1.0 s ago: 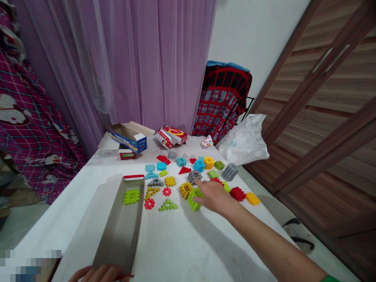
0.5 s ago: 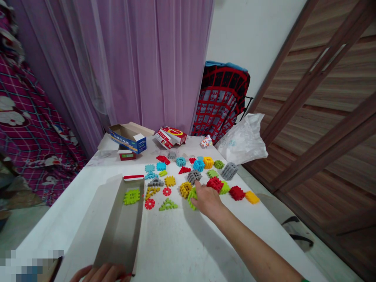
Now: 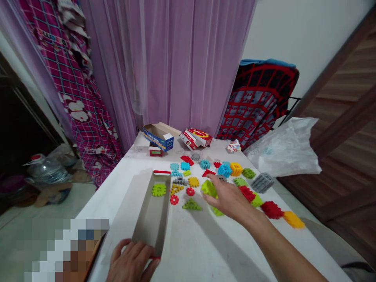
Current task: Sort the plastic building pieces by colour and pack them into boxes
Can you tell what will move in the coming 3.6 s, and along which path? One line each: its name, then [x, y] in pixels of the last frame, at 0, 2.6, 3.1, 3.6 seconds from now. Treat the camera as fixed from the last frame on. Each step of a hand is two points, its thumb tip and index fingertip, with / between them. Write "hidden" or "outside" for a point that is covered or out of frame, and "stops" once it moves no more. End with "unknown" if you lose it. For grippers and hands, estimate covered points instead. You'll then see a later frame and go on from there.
lime green square lattice block: [209, 190] [156, 203] stops
dark green round gear block: [248, 173] hidden [247, 165] [206, 164]

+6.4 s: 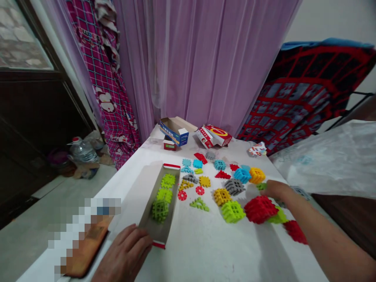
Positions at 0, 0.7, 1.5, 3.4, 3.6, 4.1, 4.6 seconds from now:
dark green square toothed plate: [262, 187] [164, 205] [160, 228] stops
green triangle piece: [199, 204] hidden hidden [196, 203] [195, 193] [163, 186] [166, 181]
left hand: [149, 249]/[153, 245] [147, 248]/[148, 253] [144, 249]/[144, 257] [160, 251]/[161, 247] [159, 249]/[159, 251] stops
right hand: [262, 193]/[265, 194] [163, 228]/[161, 204] [181, 209]/[173, 200] [202, 210]/[197, 199] [200, 201]/[194, 189] [169, 190]/[166, 182] [173, 181]/[169, 175]

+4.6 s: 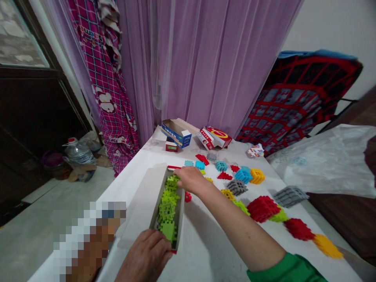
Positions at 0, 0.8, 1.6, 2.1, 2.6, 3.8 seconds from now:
right hand: [180, 182]/[176, 177] [187, 174]/[186, 173] [173, 191]/[173, 188] [174, 187]/[174, 185] [173, 193]/[173, 189] [175, 185]/[172, 187]

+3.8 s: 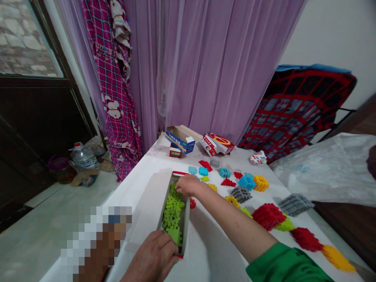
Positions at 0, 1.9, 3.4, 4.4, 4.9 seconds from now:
green triangle piece: [174, 189] [184, 190] hidden [208, 209] [211, 216]
lime green square lattice block: hidden [241, 202] [180, 188] stops
right hand: [179, 190]/[176, 193] [235, 206]/[237, 188] [189, 187]/[189, 186] [214, 212]/[213, 214] [243, 213]/[246, 204]

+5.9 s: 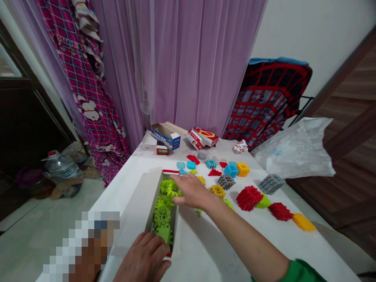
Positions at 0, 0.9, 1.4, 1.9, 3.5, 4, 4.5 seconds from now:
lime green square lattice block: [172, 193] [165, 199] stops
lime green square lattice block: [229, 205] [229, 205] [223, 204] [206, 204] [162, 214] stops
left hand: [169, 254]/[168, 255] [164, 255]/[164, 256] [162, 257]/[163, 254] [156, 254]/[158, 255] unknown
right hand: [175, 200]/[171, 178] [218, 189]/[216, 189] [222, 209]/[227, 196] [206, 213]/[205, 189] [280, 210]/[272, 195] [266, 206]/[253, 192] unknown

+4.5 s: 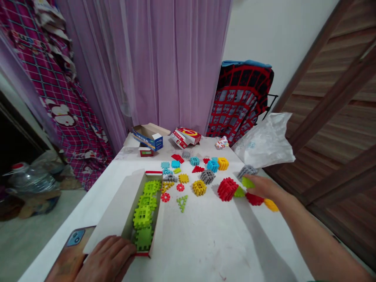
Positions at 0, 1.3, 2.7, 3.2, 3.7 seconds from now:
lime green square toothed plate: [239, 192] [239, 192] [239, 192] [236, 193] [239, 182]

